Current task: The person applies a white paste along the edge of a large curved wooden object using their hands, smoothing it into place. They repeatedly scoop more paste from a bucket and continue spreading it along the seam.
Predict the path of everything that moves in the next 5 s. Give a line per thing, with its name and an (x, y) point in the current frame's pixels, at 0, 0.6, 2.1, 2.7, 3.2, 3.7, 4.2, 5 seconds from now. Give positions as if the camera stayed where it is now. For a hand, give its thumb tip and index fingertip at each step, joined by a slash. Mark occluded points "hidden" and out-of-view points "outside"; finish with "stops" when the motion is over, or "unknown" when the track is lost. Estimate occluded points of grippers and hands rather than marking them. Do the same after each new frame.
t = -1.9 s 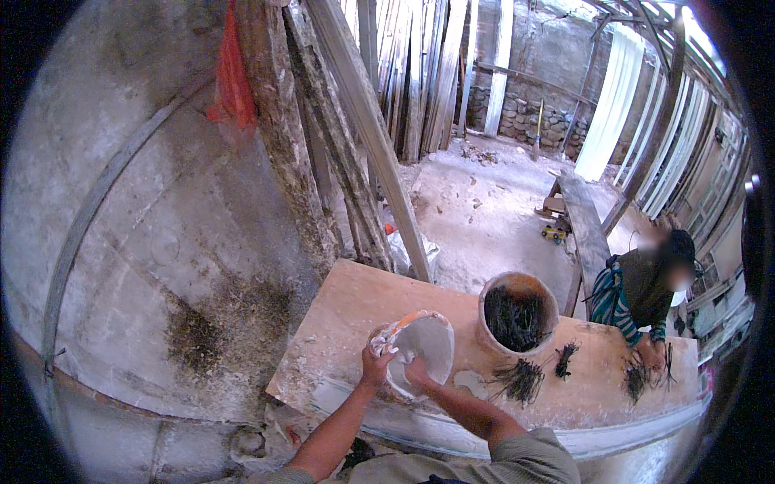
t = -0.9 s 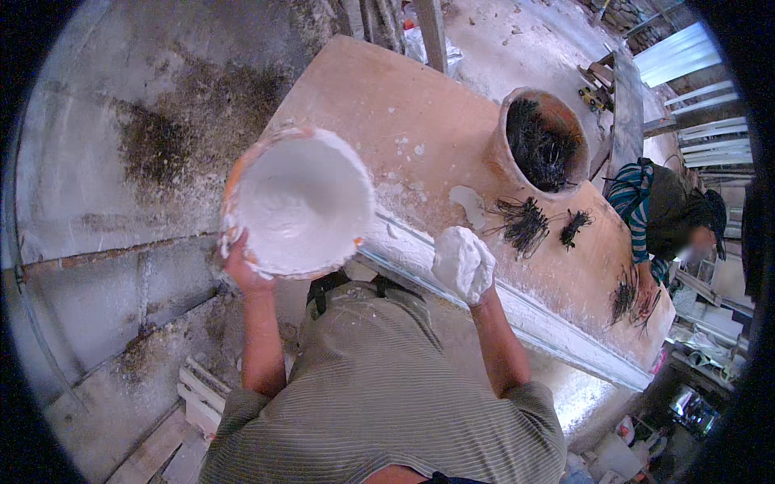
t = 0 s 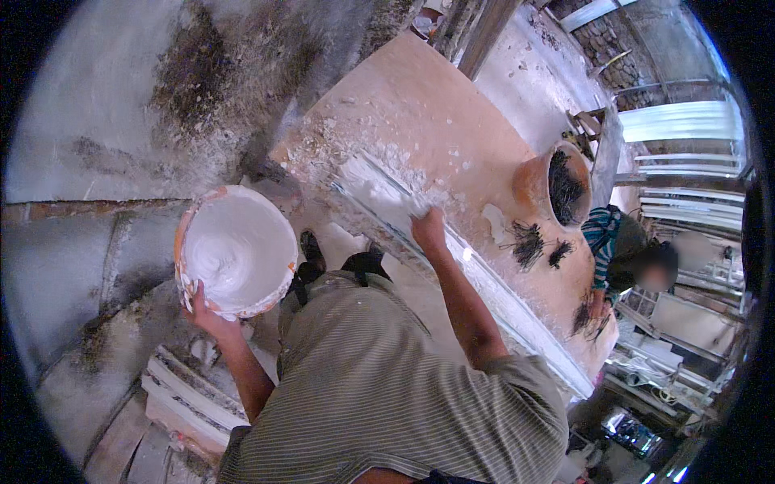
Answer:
orange bucket coated in white paste: (236, 253) (243, 221) (328, 201) (366, 244) (334, 328) (424, 374) (478, 402) (552, 425)
left hand: (202, 285)/(191, 275) (208, 245)/(193, 237) (315, 255)/(299, 241) (320, 275)/(306, 253) (313, 358)/(294, 349) (409, 403)/(394, 391) (474, 427)/(462, 420) (542, 440)/(538, 436)
right hand: (410, 214)/(419, 211) (361, 165)/(379, 157) (305, 224)/(313, 199) (391, 221)/(381, 215) (500, 282)/(491, 273) (547, 320)/(540, 315) (567, 357)/(568, 357) (576, 373)/(578, 372)

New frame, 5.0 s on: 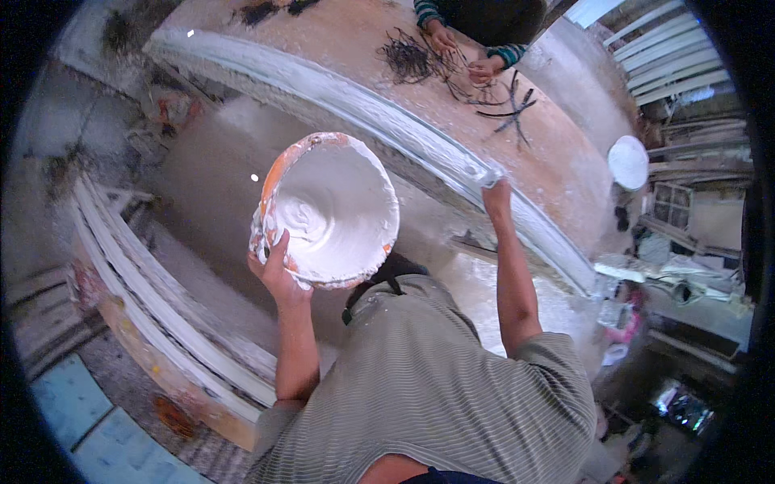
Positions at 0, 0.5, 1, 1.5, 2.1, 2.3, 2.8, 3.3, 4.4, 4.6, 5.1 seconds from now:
orange bucket coated in white paste: (327, 211) (428, 272) (577, 268) (607, 258) (609, 279) (603, 281) (592, 275) (564, 281) (562, 288) stops
left hand: (282, 237)/(267, 220) (401, 296)/(379, 283) (564, 288)/(552, 282) (600, 267)/(593, 264) (606, 285)/(600, 275) (599, 290)/(592, 283) (589, 294)/(585, 288) (549, 301)/(537, 288) (545, 327)/(533, 305) (548, 331)/(538, 313) (546, 342)/(544, 338)
right hand: (485, 182)/(489, 178) (532, 198)/(527, 194) (569, 211)/(568, 205) (586, 260)/(581, 258) (583, 232)/(583, 229) (575, 243)/(573, 239) (578, 290)/(562, 287) (592, 248)/(586, 249) (552, 297)/(538, 293) (550, 316)/(535, 317) (542, 293)/(529, 287)

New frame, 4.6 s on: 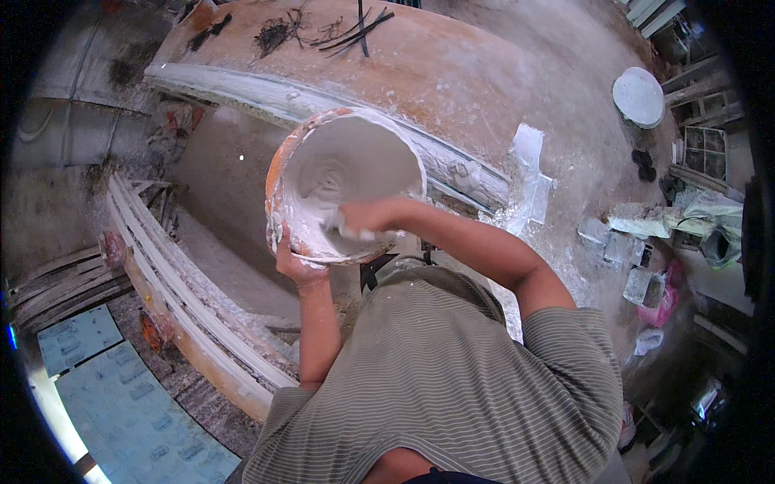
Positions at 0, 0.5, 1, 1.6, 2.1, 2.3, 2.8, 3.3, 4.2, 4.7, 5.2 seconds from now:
orange bucket coated in white paste: (346, 186) (343, 192) (329, 185) (322, 184) (290, 174) (241, 160) (178, 152) (170, 130) (123, 125) (123, 103) (128, 85)
left hand: (287, 231)/(283, 211) (303, 251)/(285, 241) (303, 239)/(275, 235) (304, 230)/(273, 229) (286, 217)/(266, 217) (265, 213)/(249, 203) (197, 181)/(187, 172) (157, 149)/(155, 149) (110, 151)/(113, 147) (108, 122)/(112, 118) (115, 102)/(115, 100)
right hand: (331, 225)/(325, 228) (313, 194)/(311, 191) (349, 186)/(351, 182) (351, 197)/(349, 183) (317, 170)/(312, 159) (263, 186)/(253, 170) (201, 175)/(199, 179) (215, 85)/(211, 89) (196, 70)/(197, 67) (152, 69)/(154, 69) (123, 95)/(126, 96)

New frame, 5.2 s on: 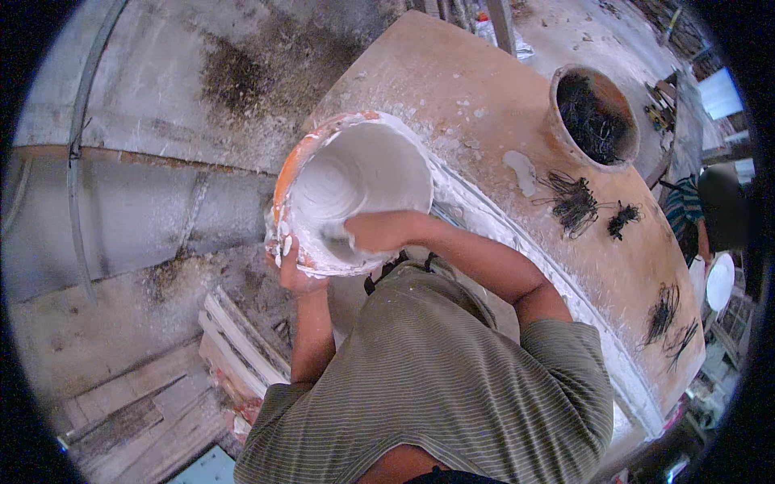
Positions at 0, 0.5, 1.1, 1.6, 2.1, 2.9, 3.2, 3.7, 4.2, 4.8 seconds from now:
orange bucket coated in white paste: (351, 194) (336, 170) (335, 151) (366, 159) (322, 173) (309, 162) (338, 171) (347, 175) (387, 141) (437, 46)
left hand: (297, 242)/(286, 223) (304, 217)/(263, 211) (307, 201)/(280, 195) (358, 207)/(343, 190) (283, 189)/(277, 176) (253, 196)/(259, 174) (285, 204)/(275, 191) (304, 206)/(280, 200) (326, 152)/(307, 137) (379, 36)/(387, 30)
right hand: (349, 242)/(347, 233) (354, 176)/(354, 168) (357, 149)/(357, 133) (359, 156)/(336, 160) (472, 165)/(473, 160) (363, 157)/(361, 141) (324, 204)/(326, 200) (349, 195)/(348, 185) (363, 148)/(363, 141) (513, 208)/(525, 204)

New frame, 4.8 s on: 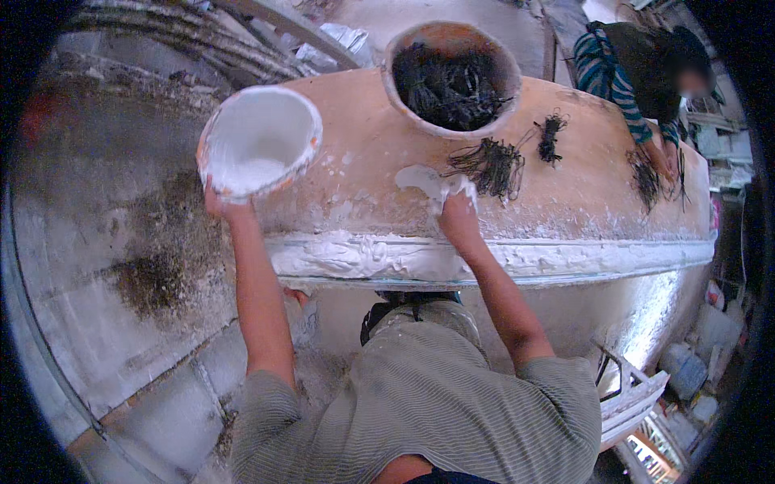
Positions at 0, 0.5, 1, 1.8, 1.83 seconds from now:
flat gray contoured scraper: (420, 180) (401, 187) (243, 251) (282, 239) (284, 238)
left hand: (210, 177)/(215, 158) (212, 199)/(221, 193) (252, 269)/(248, 267) (279, 259)/(281, 256) (283, 259)/(285, 256)
right hand: (439, 215)/(447, 201) (416, 196)/(420, 184) (249, 254)/(244, 247) (286, 235)/(283, 226) (289, 234)/(286, 225)

